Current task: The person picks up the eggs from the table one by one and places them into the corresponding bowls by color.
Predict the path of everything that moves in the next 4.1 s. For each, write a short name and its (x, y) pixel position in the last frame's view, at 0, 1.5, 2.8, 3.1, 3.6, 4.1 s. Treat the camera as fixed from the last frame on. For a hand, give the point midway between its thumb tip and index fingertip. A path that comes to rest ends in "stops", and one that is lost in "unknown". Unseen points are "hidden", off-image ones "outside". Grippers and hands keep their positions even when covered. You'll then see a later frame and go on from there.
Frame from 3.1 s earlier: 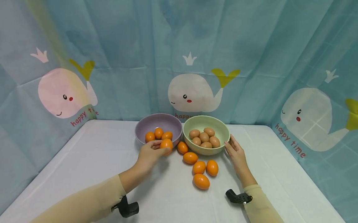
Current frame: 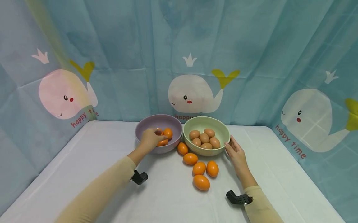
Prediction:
orange egg: (201, 183) (201, 183) (201, 186) (200, 184) (194, 171) (185, 156)
left hand: (161, 136) (200, 178) (201, 189) (199, 187) (193, 171) (183, 156)

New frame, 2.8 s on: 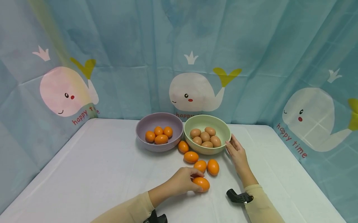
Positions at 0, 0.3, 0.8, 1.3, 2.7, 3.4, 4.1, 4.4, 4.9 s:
orange egg: (201, 184) (200, 183) (194, 169) (186, 155) (172, 133) (171, 135) (170, 137) stops
left hand: (201, 187) (200, 185) (194, 170) (184, 154) (170, 133) (169, 134) (167, 138) (166, 136) (176, 133)

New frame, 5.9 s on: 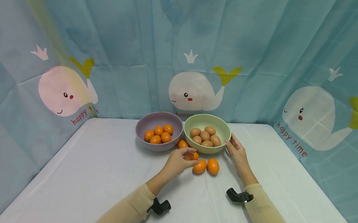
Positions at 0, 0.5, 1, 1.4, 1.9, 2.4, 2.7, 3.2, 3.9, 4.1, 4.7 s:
orange egg: (200, 167) (200, 167) (200, 167) (200, 167) (199, 166) (191, 152) (181, 143) (171, 130) (175, 130) (175, 131) (173, 134)
left hand: (194, 159) (198, 164) (198, 166) (199, 167) (198, 167) (189, 152) (178, 142) (168, 128) (173, 129) (172, 129) (170, 134)

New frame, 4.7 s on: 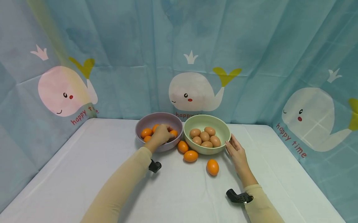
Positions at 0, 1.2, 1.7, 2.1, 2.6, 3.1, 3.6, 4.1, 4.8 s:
orange egg: (191, 156) (191, 156) (191, 156) (191, 156) (191, 157) (193, 160) (184, 148) (168, 137) (163, 139)
left hand: (170, 134) (180, 136) (187, 150) (187, 154) (189, 156) (192, 160) (182, 149) (164, 137) (160, 138)

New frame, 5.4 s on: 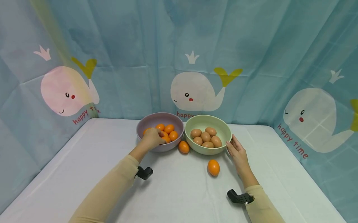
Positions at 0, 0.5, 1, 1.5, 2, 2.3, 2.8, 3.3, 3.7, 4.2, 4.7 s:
orange egg: (213, 168) (213, 168) (213, 168) (213, 168) (214, 168) (214, 167) (214, 167) (198, 153) (175, 139) (161, 135) (156, 136)
left hand: (160, 141) (161, 139) (187, 144) (206, 161) (211, 166) (213, 168) (214, 169) (197, 154) (174, 139) (158, 134) (153, 136)

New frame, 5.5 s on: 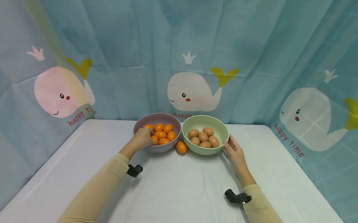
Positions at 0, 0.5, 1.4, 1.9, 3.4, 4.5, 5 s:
orange egg: (181, 147) (181, 147) (181, 147) (181, 147) (181, 155) (157, 127) (153, 128)
left hand: (150, 140) (151, 133) (177, 152) (178, 154) (179, 156) (152, 126) (149, 127)

